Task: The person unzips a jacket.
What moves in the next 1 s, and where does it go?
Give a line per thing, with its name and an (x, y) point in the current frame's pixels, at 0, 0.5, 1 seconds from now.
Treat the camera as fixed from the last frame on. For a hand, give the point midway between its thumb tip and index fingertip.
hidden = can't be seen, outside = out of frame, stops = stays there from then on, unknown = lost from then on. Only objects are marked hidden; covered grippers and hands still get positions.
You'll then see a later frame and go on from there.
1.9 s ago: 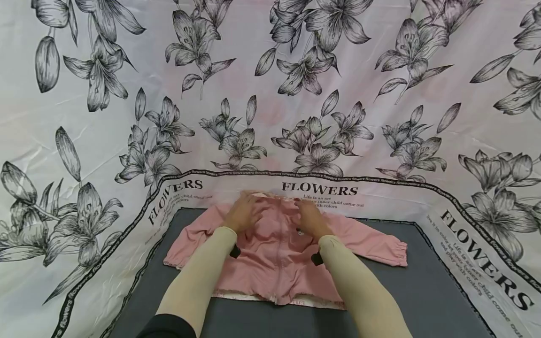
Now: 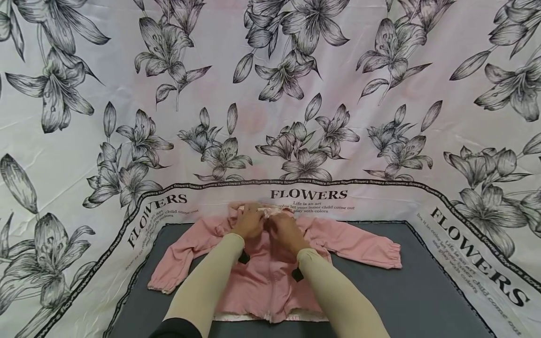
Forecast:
right hand: (272, 223) (272, 210) unknown

